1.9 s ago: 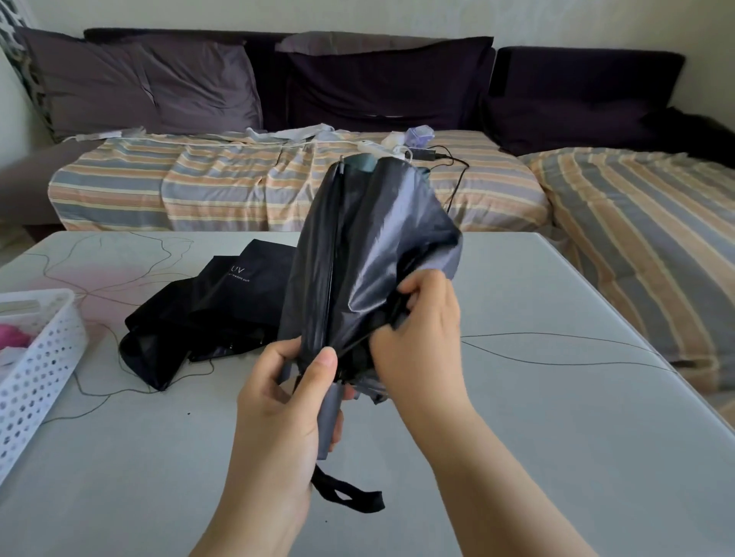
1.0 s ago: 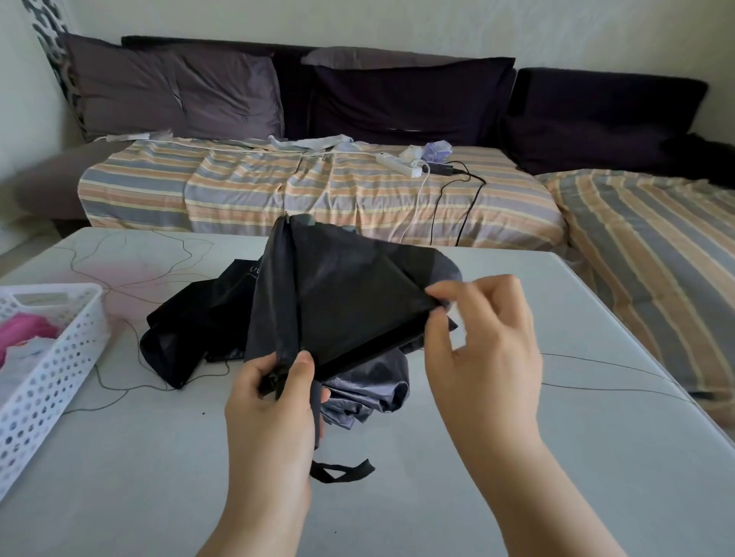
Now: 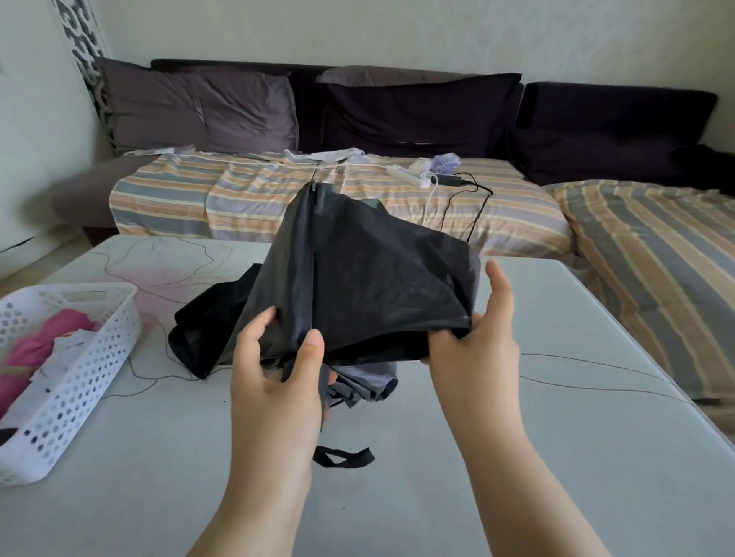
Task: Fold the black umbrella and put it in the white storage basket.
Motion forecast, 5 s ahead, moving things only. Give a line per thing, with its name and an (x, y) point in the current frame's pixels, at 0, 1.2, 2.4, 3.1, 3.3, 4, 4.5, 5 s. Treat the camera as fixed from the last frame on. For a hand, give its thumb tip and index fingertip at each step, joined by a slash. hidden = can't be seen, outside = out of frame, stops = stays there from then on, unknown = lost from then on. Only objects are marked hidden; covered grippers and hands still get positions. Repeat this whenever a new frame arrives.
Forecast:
black folding umbrella with green lining: (350, 287) (366, 291) (393, 295) (383, 301) (374, 304) (374, 307) (365, 293) (349, 292)
left hand: (313, 325)/(284, 298) (333, 336)/(319, 300) (346, 350)/(342, 310) (356, 367)/(352, 312) (343, 369)/(336, 312) (327, 365)/(332, 296) (323, 361)/(325, 299) (303, 330)/(307, 293)
right hand: (440, 322)/(471, 252) (420, 344)/(420, 312) (483, 314)/(470, 297) (392, 174)/(392, 191) (401, 190)/(399, 201) (381, 183)/(390, 189) (395, 177)/(415, 200) (408, 164)/(433, 161)

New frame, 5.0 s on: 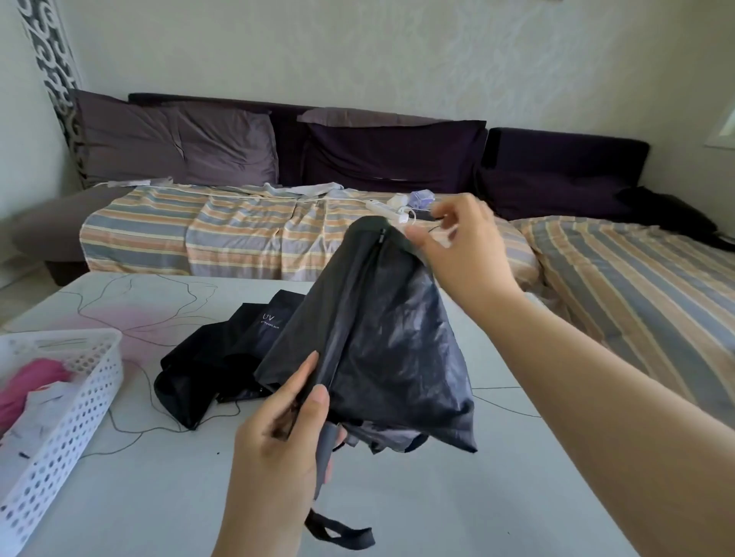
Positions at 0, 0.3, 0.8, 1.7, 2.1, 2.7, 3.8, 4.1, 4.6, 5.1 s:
black folding umbrella with green lining: (362, 345) (322, 331) (344, 349) (474, 390) (420, 404) (434, 396) (410, 384) (358, 369) (361, 360) (374, 362)
left hand: (320, 385)/(327, 351) (292, 373)/(286, 342) (311, 383)/(309, 354) (421, 440)/(420, 483) (402, 438)/(396, 471) (393, 430)/(355, 360) (373, 422)/(368, 370) (321, 393)/(332, 358) (327, 395)/(324, 357) (334, 397)/(331, 359)
right hand: (410, 222)/(432, 219) (428, 353)/(416, 415) (414, 366)/(403, 380) (384, 334)/(368, 378) (431, 365)/(419, 353) (493, 321)/(510, 318) (506, 343)/(519, 329) (411, 422)/(410, 388) (447, 385)/(463, 365) (472, 396)/(476, 373)

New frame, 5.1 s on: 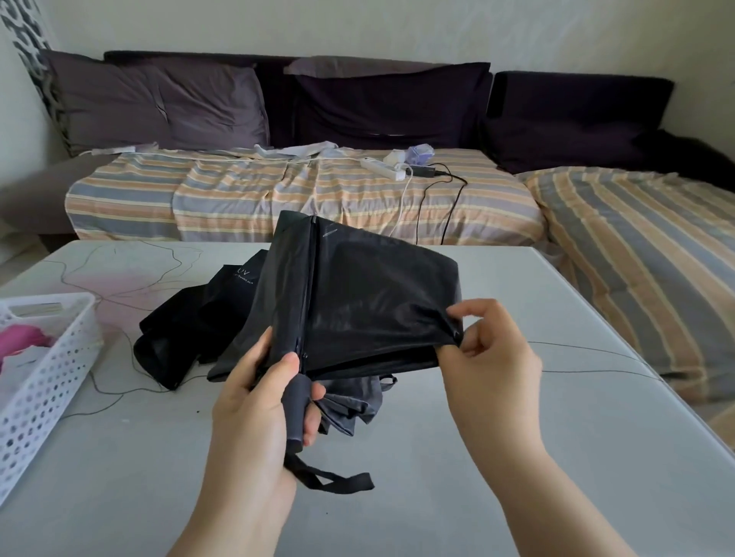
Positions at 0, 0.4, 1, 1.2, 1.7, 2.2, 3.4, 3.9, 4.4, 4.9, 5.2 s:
black folding umbrella with green lining: (335, 312) (333, 308) (336, 306) (332, 304) (329, 305) (335, 298) (378, 317) (383, 338) (411, 326) (416, 327) (424, 355)
left hand: (293, 350)/(290, 311) (289, 345)/(289, 305) (294, 344)/(294, 304) (291, 346)/(292, 305) (286, 340)/(288, 300) (299, 341)/(302, 296) (365, 386)/(378, 412) (370, 389)/(320, 312) (426, 421)/(305, 320) (382, 380)/(384, 440) (413, 396)/(418, 430)
right hand: (445, 346)/(446, 320) (423, 345)/(412, 309) (448, 342)/(422, 294) (451, 350)/(459, 340) (443, 355)/(416, 336) (416, 329)/(375, 316) (342, 338)/(278, 336) (385, 318)/(391, 337) (403, 330)/(399, 329) (438, 304)/(432, 295) (452, 308)/(450, 302)

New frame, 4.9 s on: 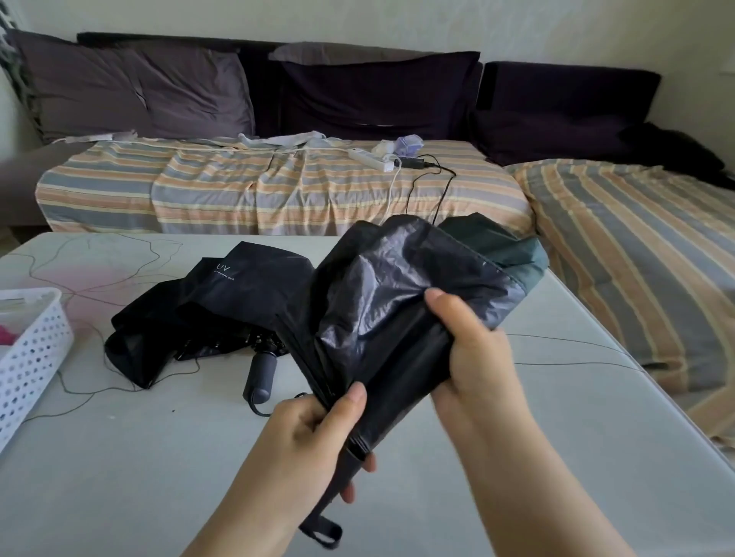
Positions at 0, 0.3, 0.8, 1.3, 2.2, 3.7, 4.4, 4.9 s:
black folding umbrella with green lining: (396, 322) (405, 351) (392, 338) (379, 336) (304, 343) (333, 348) (334, 337) (333, 347)
left hand: (360, 377)/(363, 439) (392, 394)/(398, 428) (369, 388)/(348, 479) (349, 413)/(312, 473) (270, 394)/(258, 459) (291, 412)/(267, 471) (291, 399)/(276, 472) (268, 407)/(266, 467)
right hand: (419, 297)/(414, 288) (434, 301)/(433, 295) (487, 278)/(523, 232) (494, 304)/(497, 293) (404, 318)/(428, 321) (457, 311)/(465, 299) (468, 277)/(470, 289) (442, 309)/(436, 292)

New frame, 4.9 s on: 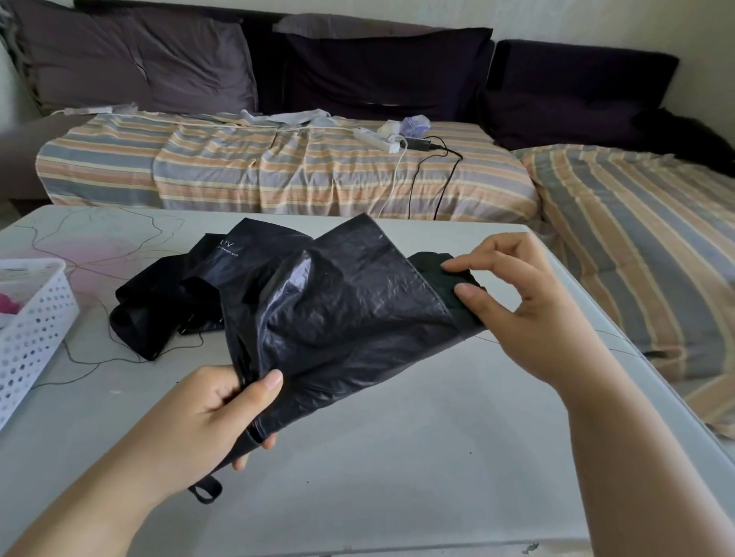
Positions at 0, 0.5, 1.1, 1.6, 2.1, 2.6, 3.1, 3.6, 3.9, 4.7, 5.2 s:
black folding umbrella with green lining: (339, 319) (337, 317) (316, 307) (341, 304) (358, 326) (342, 323) (330, 315) (339, 328) (347, 337) (357, 350) (354, 338)
left hand: (275, 375)/(271, 435) (289, 356)/(266, 434) (260, 372)/(255, 434) (284, 374)/(278, 436) (300, 385)/(263, 438) (272, 380)/(268, 437) (259, 378)/(258, 432) (276, 388)/(250, 437) (271, 408)/(227, 432) (286, 416)/(222, 441) (285, 409)/(217, 429)
right hand: (449, 287)/(444, 268) (442, 294)/(460, 300) (440, 294)/(442, 291) (459, 264)/(471, 269) (474, 284)/(469, 280) (450, 278)/(462, 286) (450, 289)/(451, 292) (441, 280)/(460, 269) (444, 288)/(443, 307) (443, 301)/(451, 311) (443, 289)/(458, 294)

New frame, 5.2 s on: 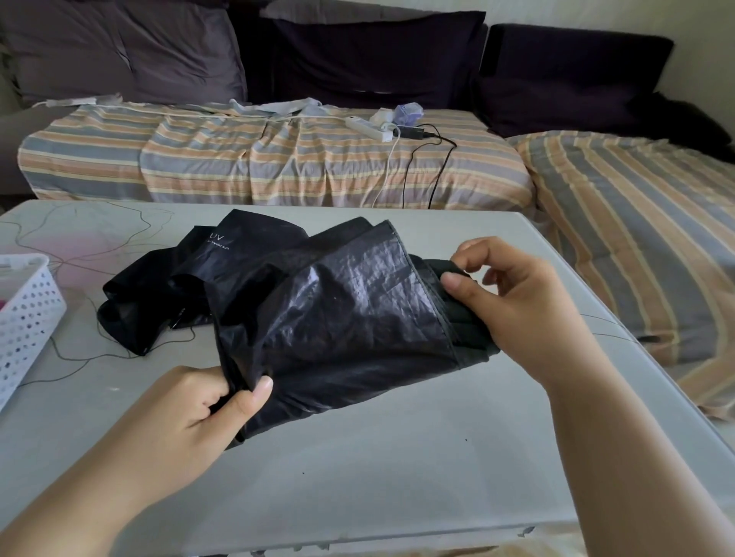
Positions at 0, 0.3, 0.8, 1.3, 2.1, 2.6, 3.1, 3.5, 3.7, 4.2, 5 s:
black folding umbrella with green lining: (345, 327) (339, 324) (337, 323) (342, 333) (350, 351) (346, 350) (349, 356) (338, 343) (335, 341) (331, 325) (341, 340)
left hand: (275, 401)/(206, 422) (271, 400)/(214, 428) (277, 371)/(230, 433) (267, 400)/(203, 423) (276, 419)/(216, 438) (276, 417)/(207, 437) (279, 417)/(216, 438) (263, 409)/(198, 439) (269, 414)/(191, 426) (260, 406)/(206, 432) (274, 410)/(197, 439)
right hand: (435, 276)/(451, 280) (439, 267)/(455, 281) (448, 258)/(453, 275) (432, 298)/(443, 315) (422, 314)/(426, 338) (427, 320)/(426, 336) (421, 317)/(427, 329) (433, 283)/(433, 308) (426, 306)/(430, 326) (428, 274)/(442, 300) (425, 303)/(434, 330)

